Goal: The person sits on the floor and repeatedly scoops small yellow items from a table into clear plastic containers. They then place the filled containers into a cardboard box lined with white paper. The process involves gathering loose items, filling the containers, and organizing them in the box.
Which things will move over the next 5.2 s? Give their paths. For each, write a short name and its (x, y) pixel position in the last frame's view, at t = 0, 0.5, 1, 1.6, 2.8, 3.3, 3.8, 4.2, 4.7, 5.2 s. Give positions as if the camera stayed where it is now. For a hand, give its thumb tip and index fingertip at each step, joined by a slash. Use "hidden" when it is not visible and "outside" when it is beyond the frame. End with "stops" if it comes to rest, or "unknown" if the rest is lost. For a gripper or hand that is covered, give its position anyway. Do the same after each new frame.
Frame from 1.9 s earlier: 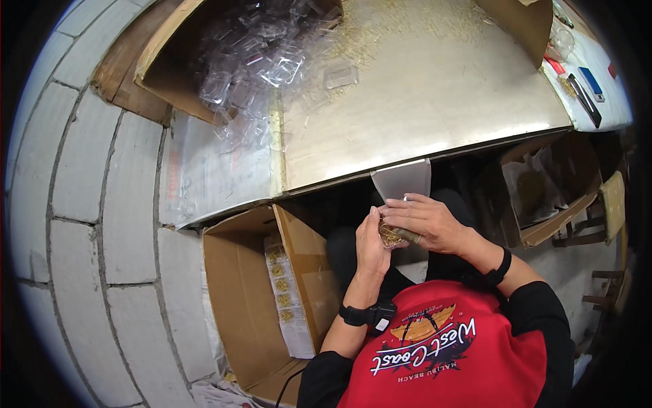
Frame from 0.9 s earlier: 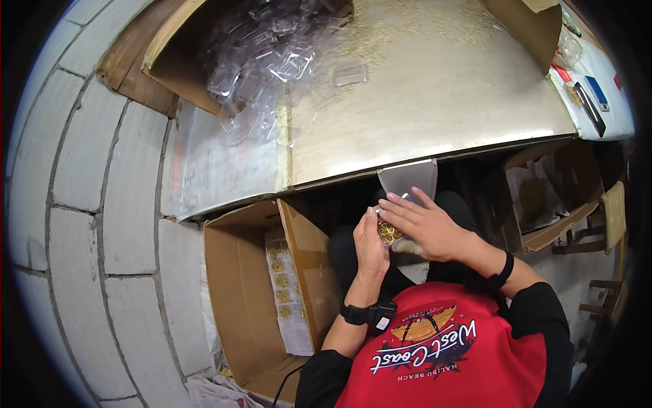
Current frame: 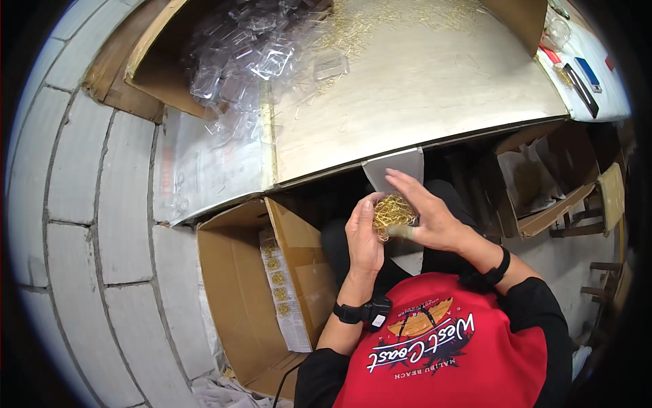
clear plastic container of gold pins: (392, 215) (390, 218) (391, 215) (327, 205) (340, 324) (339, 324) (351, 322) hidden hidden hidden
left hand: (363, 201)/(379, 194) (378, 206)/(381, 200) (371, 202)/(382, 196) (306, 193)/(314, 187) (329, 328)/(331, 324) (331, 333)/(332, 330) (339, 331)/(343, 331) (237, 272)/(241, 272) (334, 83)/(327, 66) (341, 79)/(331, 87)
right hand: (393, 230)/(391, 176) (400, 228)/(395, 187) (400, 220)/(402, 179) (394, 195)/(389, 165) (395, 226)/(379, 215) (399, 237)/(383, 227) (396, 242)/(384, 236) (422, 67)/(420, 53) (363, 66)/(364, 48) (358, 70)/(362, 70)

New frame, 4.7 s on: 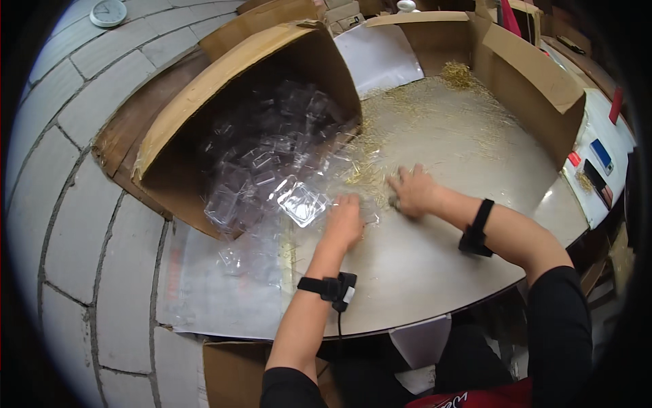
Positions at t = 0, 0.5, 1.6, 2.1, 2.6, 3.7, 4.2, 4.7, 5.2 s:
clear plastic container: (362, 210) (372, 221) (343, 240) (310, 277) (389, 361) (424, 361) (427, 363) (423, 375) (406, 363)
bunch of gold pins: hidden (439, 220) (439, 220) (439, 220) (439, 220) (410, 308) (427, 362) (421, 378) (422, 372)
left hand: (363, 222)/(356, 201) (372, 225)/(360, 229) (324, 227)/(328, 224) (310, 272)/(303, 263) (371, 355)/(379, 336) (404, 345)/(419, 339) (406, 350)/(424, 346) (404, 360)/(416, 361) (405, 352)/(406, 346)
right hand: (393, 202)/(394, 177) (394, 224)/(397, 219) (369, 236)/(365, 236) (350, 265)/(355, 257) (399, 326)/(392, 317) (395, 306)/(388, 288) (453, 350)/(446, 343) (442, 366)/(430, 361) (492, 167)/(488, 150)

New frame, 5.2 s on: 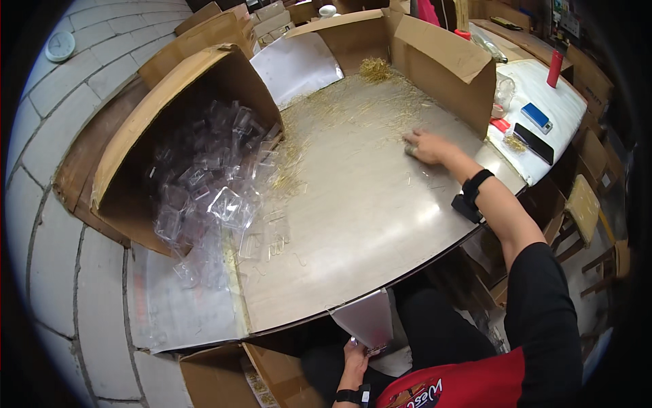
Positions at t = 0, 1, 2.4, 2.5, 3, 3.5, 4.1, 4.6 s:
clear plastic container: (369, 349) (384, 343) (384, 363) (383, 358) (382, 353) (384, 352) (391, 352) (384, 350)
left hand: (365, 338)/(364, 333) (364, 333)/(378, 328) (365, 344)/(380, 345) (363, 340)/(379, 340) (364, 326)/(380, 318) (360, 338)/(376, 329) (373, 344)/(383, 330) (364, 339)/(377, 329)
right hand: (406, 151)/(401, 136) (318, 257)/(322, 226) (402, 341)/(395, 335) (396, 347)/(387, 335) (381, 362)/(372, 332) (387, 357)/(380, 327) (385, 332)/(380, 327) (387, 337)/(381, 332)

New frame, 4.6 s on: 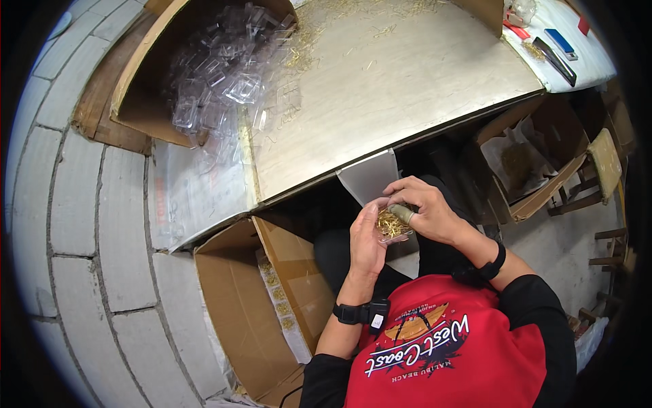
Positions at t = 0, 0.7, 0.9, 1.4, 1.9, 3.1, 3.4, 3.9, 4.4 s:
clear plastic container: (393, 223) (389, 217) (390, 217) (382, 215) (378, 213) (351, 235) (389, 232) (390, 232) (381, 242)
bunch of gold pins: (392, 223) (389, 217) (390, 217) (382, 215) (378, 211) (352, 238) (389, 232) (390, 232) (381, 242)
left hand: (373, 207)/(388, 200) (365, 208)/(377, 201) (367, 206)/(381, 200) (361, 207)/(372, 200) (355, 204)/(369, 195) (335, 226)/(346, 225) (371, 211)/(387, 214) (370, 210)/(389, 211) (372, 228)/(379, 226)
right hand: (396, 206)/(391, 199) (401, 191)/(389, 193) (401, 192)/(388, 190) (386, 224)/(383, 177) (380, 211)/(369, 181) (377, 86)/(368, 74) (387, 121)/(377, 103) (401, 224)/(385, 213) (403, 222)/(395, 212)

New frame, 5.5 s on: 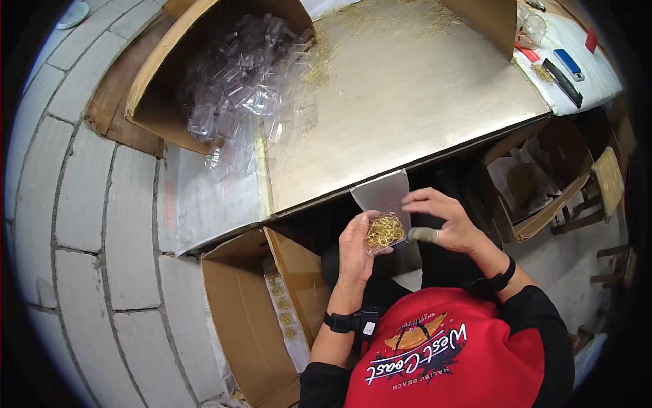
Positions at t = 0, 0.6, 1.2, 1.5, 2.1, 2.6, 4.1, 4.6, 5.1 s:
clear plastic container: (385, 232) (387, 233) (396, 236) (394, 234) (334, 230) (245, 300) hidden hidden hidden
clear plastic container: (307, 114) (307, 114) (307, 114) (307, 114) (307, 114) (307, 114) (307, 114) (314, 115) (320, 149)
bunch of gold pins: (385, 232) (387, 233) (395, 236) (394, 234) (334, 230) (245, 300) hidden hidden hidden
bunch of gold pins: hidden hidden hidden hidden hidden hidden (441, 27) (374, 89) (360, 108)
left hand: (363, 216)/(377, 213) (374, 219)/(381, 216) (376, 222)/(389, 218) (373, 221)/(386, 216) (336, 242)/(327, 214) (229, 307)/(237, 296) (223, 246)/(221, 243) (323, 135)/(320, 130) (305, 164)/(306, 152)
right hand: (412, 235)/(405, 212) (410, 242)/(406, 229) (411, 231)/(408, 221) (408, 216)/(403, 204) (396, 207)/(385, 194) (401, 203)/(390, 196) (437, 26)/(444, 17) (376, 111)/(372, 89) (373, 131)/(375, 105)

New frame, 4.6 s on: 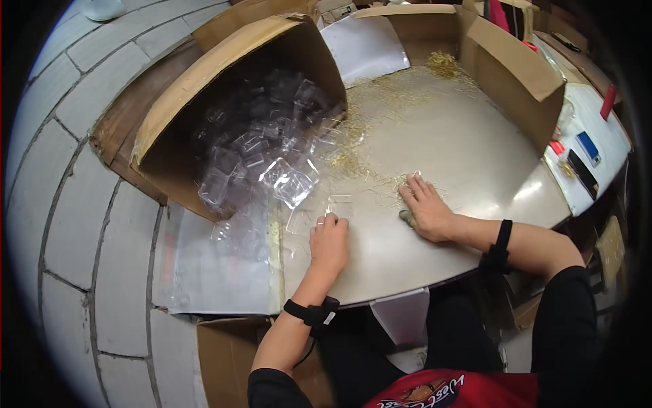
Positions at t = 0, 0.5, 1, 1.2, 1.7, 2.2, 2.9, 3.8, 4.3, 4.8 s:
clear plastic container: (338, 211) (341, 254) (343, 302) (347, 349) (411, 344) (406, 349) (407, 347) (409, 342) (402, 358) (402, 363)
bunch of gold pins: (403, 189) (387, 211) (406, 244) (388, 268) (390, 315) (404, 347) (408, 347) (409, 341) (400, 359) (402, 362)
left hand: (344, 235)/(342, 228) (323, 266)/(326, 254) (330, 298)/(324, 299) (341, 347)/(338, 335) (391, 329)/(407, 325) (388, 332)/(405, 329) (393, 337)/(401, 333) (391, 330)/(403, 325) (386, 340)/(402, 341) (396, 351)/(402, 349)
right hand: (402, 214)/(401, 187) (398, 238)/(403, 208) (401, 239)/(403, 215) (383, 255)/(377, 238) (390, 311)/(387, 291) (417, 353)/(402, 344) (376, 232)/(369, 215) (418, 333)/(407, 323) (426, 350)/(418, 344) (425, 347)/(420, 340)

